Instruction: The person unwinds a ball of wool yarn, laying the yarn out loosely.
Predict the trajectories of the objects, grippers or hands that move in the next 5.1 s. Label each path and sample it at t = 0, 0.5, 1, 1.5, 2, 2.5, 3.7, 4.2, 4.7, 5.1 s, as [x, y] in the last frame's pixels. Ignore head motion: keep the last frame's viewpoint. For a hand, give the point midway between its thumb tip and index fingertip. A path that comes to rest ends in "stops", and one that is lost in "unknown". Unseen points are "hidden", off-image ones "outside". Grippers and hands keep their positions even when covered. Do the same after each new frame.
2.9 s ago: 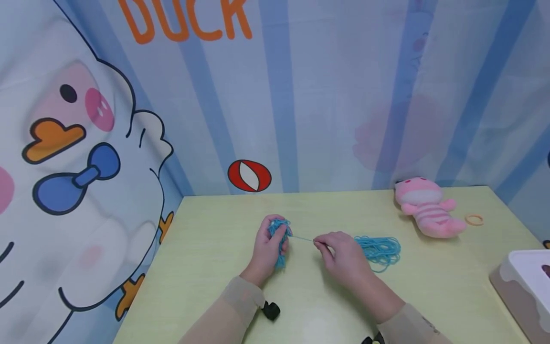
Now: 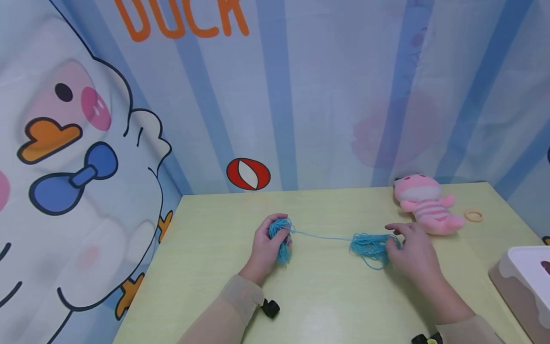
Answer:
left hand: [286, 217] [293, 218] [295, 225] [291, 219] [280, 216] [275, 219] [295, 223] [290, 223] stops
right hand: [376, 229] [305, 231] [309, 232] [330, 225] [357, 220] [386, 222] [307, 231] [309, 229] [333, 224] [342, 224]

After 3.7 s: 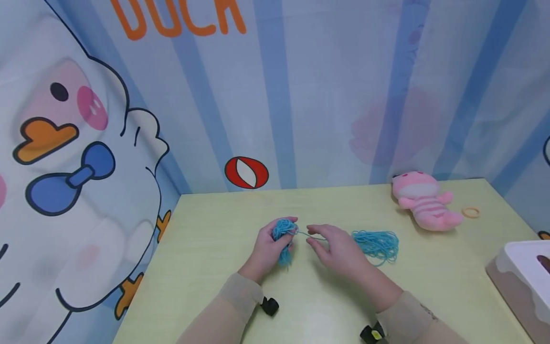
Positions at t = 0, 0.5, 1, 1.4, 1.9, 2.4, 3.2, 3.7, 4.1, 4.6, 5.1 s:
blue yarn ball: [284, 236] [282, 235] [278, 231] [284, 232] [286, 235] [290, 236] [295, 241] [290, 235] [289, 234] [286, 235] [274, 228]
left hand: [293, 221] [289, 221] [284, 218] [287, 218] [290, 218] [295, 229] [302, 227] [294, 219] [295, 225] [292, 216] [278, 208]
right hand: [306, 229] [308, 227] [331, 222] [341, 221] [336, 221] [337, 217] [339, 215] [334, 222] [333, 224] [335, 225] [354, 219]

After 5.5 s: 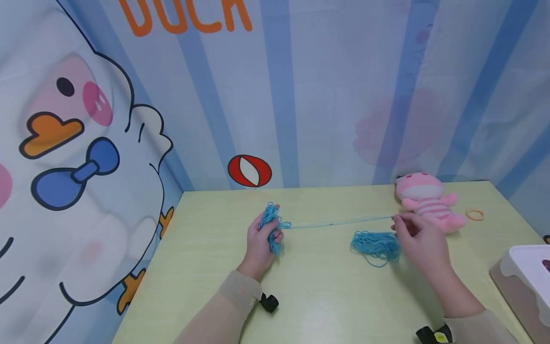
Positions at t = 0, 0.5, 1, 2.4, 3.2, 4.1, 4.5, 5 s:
blue yarn ball: [272, 226] [276, 229] [277, 230] [281, 234] [271, 230] [275, 232] stops
left hand: [277, 208] [282, 213] [283, 213] [290, 217] [278, 214] [283, 214] stops
right hand: [383, 216] [377, 227] [305, 230] [349, 213] [389, 229] [297, 233] [302, 230] [339, 212]

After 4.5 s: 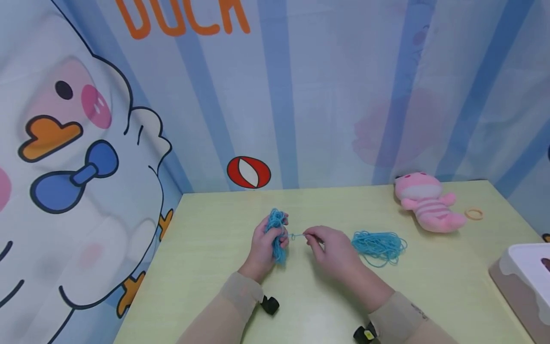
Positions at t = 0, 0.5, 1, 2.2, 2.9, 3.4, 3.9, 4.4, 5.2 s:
right hand: [302, 231] [338, 213] [373, 214] [315, 224] [305, 217] [340, 208] [373, 209] [380, 228] [300, 229]

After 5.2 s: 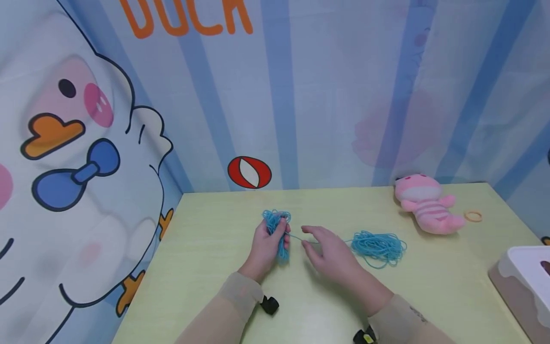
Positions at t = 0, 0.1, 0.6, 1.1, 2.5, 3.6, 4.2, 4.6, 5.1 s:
loose blue yarn loops: [378, 247] [378, 247] [378, 247] [378, 247] [378, 247] [364, 235] [358, 224] [364, 225] [364, 225]
right hand: [300, 230] [293, 229] [304, 226] [343, 220] [392, 233] [357, 232] [352, 218] [312, 222] [293, 228]

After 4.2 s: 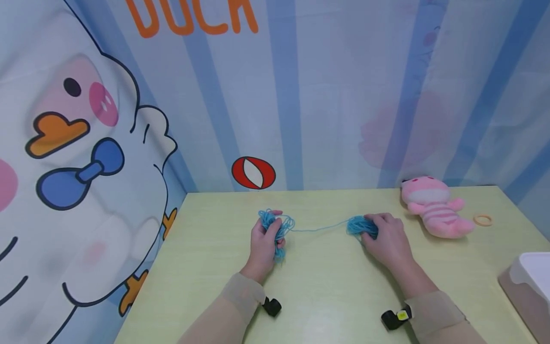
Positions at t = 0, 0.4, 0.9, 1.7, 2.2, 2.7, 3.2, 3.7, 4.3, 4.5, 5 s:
right hand: [357, 220] [316, 224] [297, 229] [357, 222] [382, 231] [361, 228] [294, 226] [311, 227] [353, 227] [365, 227] [386, 230]

